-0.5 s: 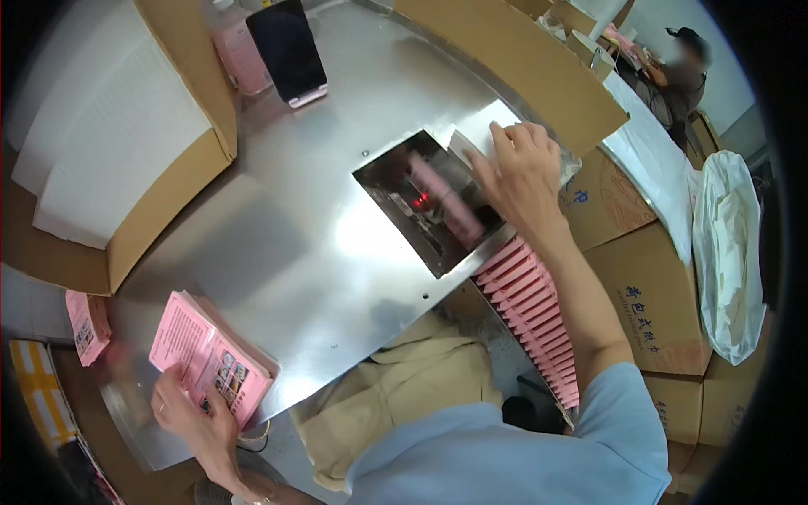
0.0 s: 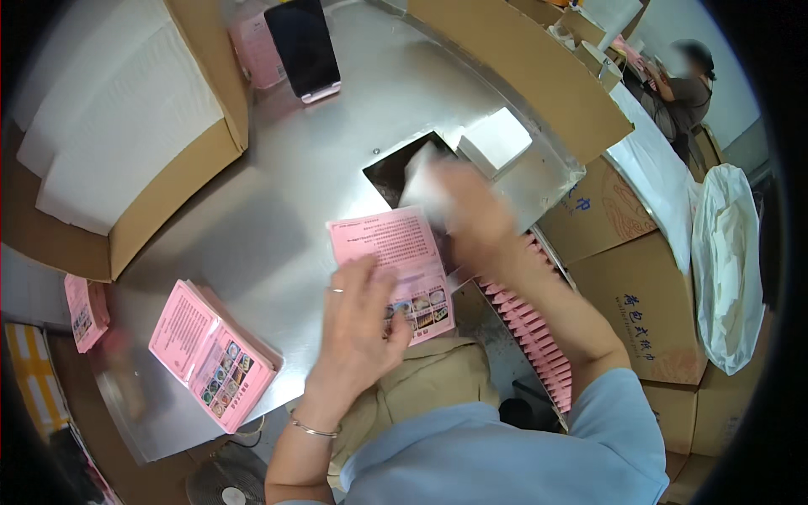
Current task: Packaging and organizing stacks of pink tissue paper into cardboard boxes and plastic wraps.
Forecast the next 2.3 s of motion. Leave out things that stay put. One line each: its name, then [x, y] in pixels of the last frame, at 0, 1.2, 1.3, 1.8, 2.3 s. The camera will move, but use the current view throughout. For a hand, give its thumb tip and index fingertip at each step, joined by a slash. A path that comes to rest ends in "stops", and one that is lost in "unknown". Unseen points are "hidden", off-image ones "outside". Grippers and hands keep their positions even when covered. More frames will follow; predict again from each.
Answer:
pink printed tissue wrapper: [211, 357] [396, 269] [397, 277] [417, 205] [467, 202]
pink printed tissue wrapper: hidden [211, 355] [211, 355] [211, 355] [284, 300]
folded white tissues: [496, 139] [492, 142] [417, 214] hidden hidden
left hand: [390, 318]/[384, 272] [392, 302]/[379, 269] [385, 312]/[375, 266] [315, 354]/[313, 329] [277, 333]/[274, 325]
right hand: [450, 222]/[442, 192] [492, 172]/[486, 143] [445, 248]/[430, 223] [436, 211]/[433, 203] [486, 150]/[490, 150]

